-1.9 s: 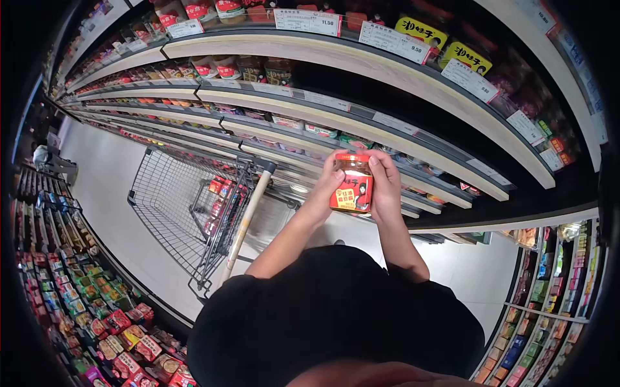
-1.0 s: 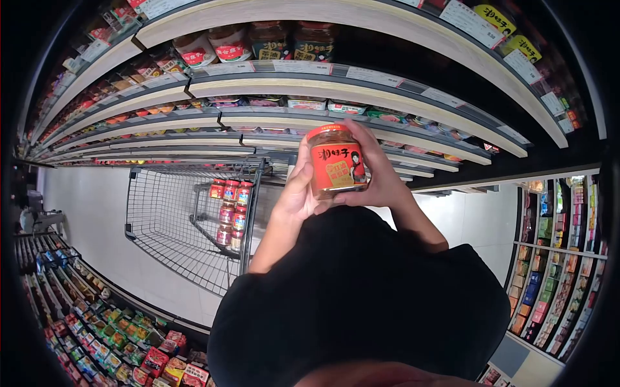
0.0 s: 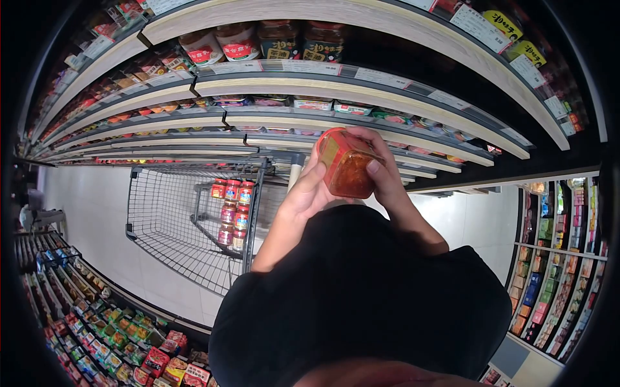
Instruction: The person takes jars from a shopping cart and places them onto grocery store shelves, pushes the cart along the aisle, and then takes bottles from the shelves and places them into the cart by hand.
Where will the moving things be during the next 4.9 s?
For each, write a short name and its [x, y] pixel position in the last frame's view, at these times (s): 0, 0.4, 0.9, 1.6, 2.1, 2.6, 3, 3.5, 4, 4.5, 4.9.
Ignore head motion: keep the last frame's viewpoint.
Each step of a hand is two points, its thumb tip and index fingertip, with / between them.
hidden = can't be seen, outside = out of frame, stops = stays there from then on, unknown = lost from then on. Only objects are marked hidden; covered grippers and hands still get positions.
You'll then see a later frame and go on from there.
red-label jar with red lid: [348, 164] [354, 161] [353, 157] [350, 157] [350, 157] [351, 156] [352, 157] [353, 158] [347, 157] [362, 155] [378, 75]
left hand: [318, 164]/[333, 135] [320, 164]/[340, 131] [322, 164]/[336, 134] [324, 166]/[338, 137] [325, 166]/[338, 137] [327, 166]/[339, 139] [327, 166]/[342, 142] [327, 168]/[343, 145] [327, 167]/[335, 136] [340, 175]/[333, 125] [281, 169]/[269, 143]
right hand: [365, 164]/[351, 130] [360, 184]/[379, 114] [350, 201]/[390, 119] [349, 199]/[373, 119] [350, 198]/[374, 121] [350, 195]/[374, 118] [352, 197]/[375, 118] [353, 197]/[373, 117] [347, 194]/[368, 119] [351, 176]/[375, 132] [379, 84]/[391, 60]

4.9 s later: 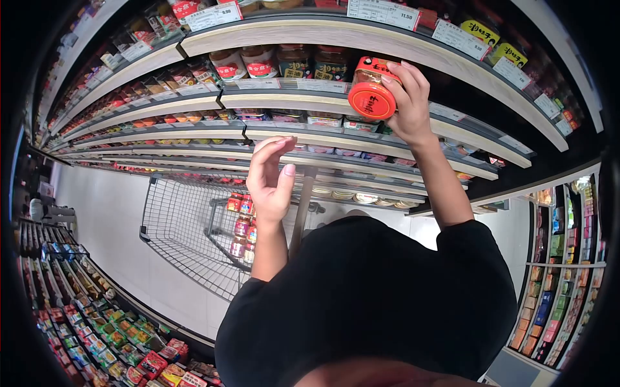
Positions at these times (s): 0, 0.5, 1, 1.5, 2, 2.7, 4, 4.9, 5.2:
red-label jar with red lid: [375, 89] [374, 72] [367, 74] stops
red-label jar with red lid: [233, 202] [233, 202] [233, 202] [233, 202] [233, 202] [226, 204] [246, 278] [424, 167] [423, 142]
left hand: [292, 164]/[283, 141] [276, 163]/[272, 148] [257, 185]/[248, 172] [249, 267]/[223, 261] [185, 297]/[169, 290] [206, 260]/[192, 258] [209, 302]/[214, 274] [446, 177]/[398, 133] [445, 149]/[402, 98]
right hand: [377, 97]/[383, 74] [371, 85]/[396, 94] [386, 88]/[393, 64] [275, 183]/[257, 161] [196, 245]/[177, 229] [222, 205]/[219, 204] [269, 300]/[218, 289] [456, 143]/[425, 113] [451, 181]/[444, 97]

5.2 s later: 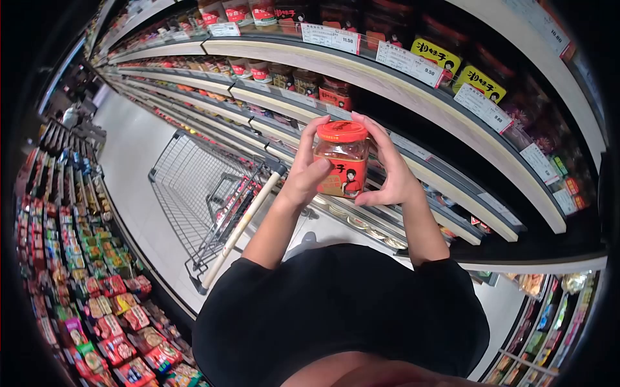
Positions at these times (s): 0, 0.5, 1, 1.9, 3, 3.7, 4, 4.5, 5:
red-label jar with red lid: [341, 160] [320, 147] [306, 164] [294, 156] [272, 164] [367, 120] [377, 111] [365, 108] [365, 108]
left hand: [329, 162]/[324, 115] [302, 162]/[312, 116] [290, 184]/[303, 128] [269, 143]/[308, 130] [252, 154]/[262, 139] [348, 145]/[359, 123] [357, 133]/[367, 110] [252, 156]/[249, 145] [189, 174]/[187, 163]
right hand: [352, 203]/[361, 118] [301, 170]/[334, 132] [319, 151]/[318, 146] [274, 174]/[277, 141] [288, 159]/[262, 162] [365, 125]/[371, 99] [368, 112]/[379, 95] [354, 109]/[371, 96] [314, 109]/[342, 87]

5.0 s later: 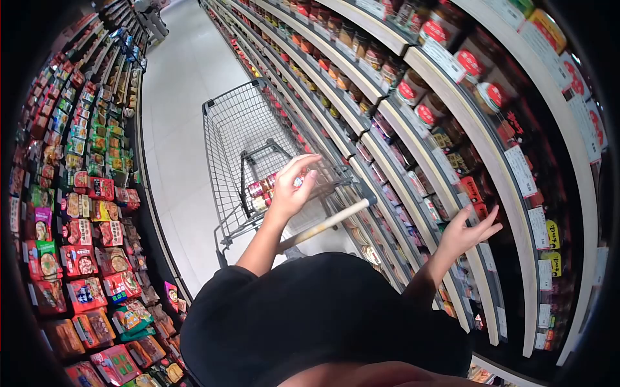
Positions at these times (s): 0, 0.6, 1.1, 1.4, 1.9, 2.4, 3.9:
purple-label jar with gold lid: [256, 190] [256, 190] [256, 190] [250, 189] [261, 178] [265, 182] [453, 314]
left hand: [315, 172]/[318, 158] [195, 196]/[183, 181] [240, 194]/[233, 184] [237, 197]/[231, 190] [243, 196]/[232, 183] [236, 184]/[267, 176] [457, 324]/[466, 306]
right hand: [471, 205]/[497, 206] [256, 158]/[254, 133] [271, 181]/[268, 176] [254, 189]/[249, 181] [261, 173]/[265, 169] [262, 167]/[247, 163] [475, 315]/[474, 301]

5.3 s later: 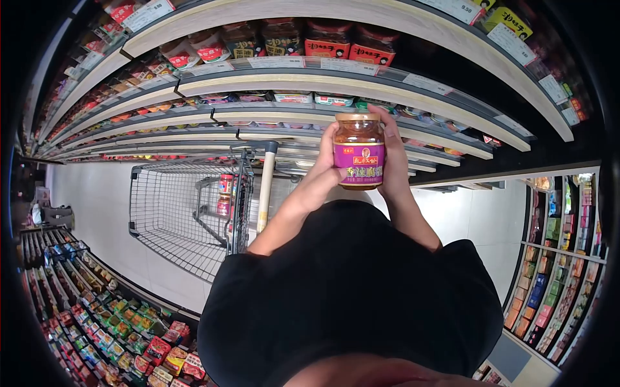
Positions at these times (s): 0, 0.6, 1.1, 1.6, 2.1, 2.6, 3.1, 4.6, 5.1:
purple-label jar with gold lid: [359, 151] [349, 153] [348, 154] [349, 153] [344, 156] stops
left hand: [342, 174]/[338, 123] [331, 184]/[325, 121] [334, 187]/[327, 126] [329, 188]/[328, 125] [326, 181]/[322, 127] unknown
right hand: [388, 124]/[367, 108] [379, 130]/[359, 107] [377, 126]/[355, 108] [378, 125]/[356, 107] [372, 129]/[353, 108] unknown

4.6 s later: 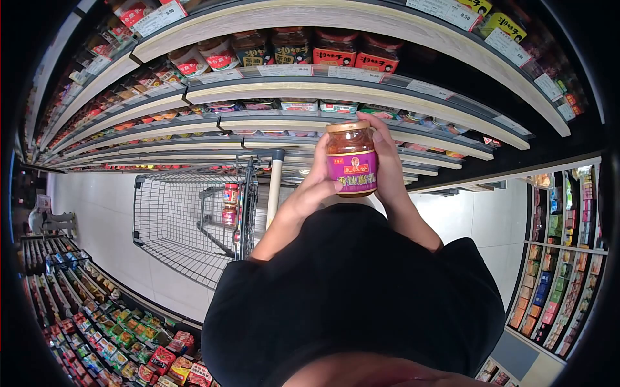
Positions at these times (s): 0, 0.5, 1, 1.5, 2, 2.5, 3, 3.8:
purple-label jar with gold lid: [351, 159] [350, 157] [388, 132] [435, 76] [417, 65] [413, 72] [413, 72] hidden
left hand: [337, 186]/[330, 131] [342, 169]/[333, 132] [365, 149]/[378, 107] [333, 141]/[333, 117] [321, 136]/[321, 117] [347, 116]/[345, 97] [302, 150]/[279, 131] [173, 281]/[160, 275]
right hand: [376, 130]/[358, 114] [373, 128]/[357, 115] [371, 162]/[407, 106] [422, 85]/[450, 62] [413, 66]/[435, 81] [439, 77]/[448, 71] [342, 127]/[331, 114] [176, 246]/[172, 245]

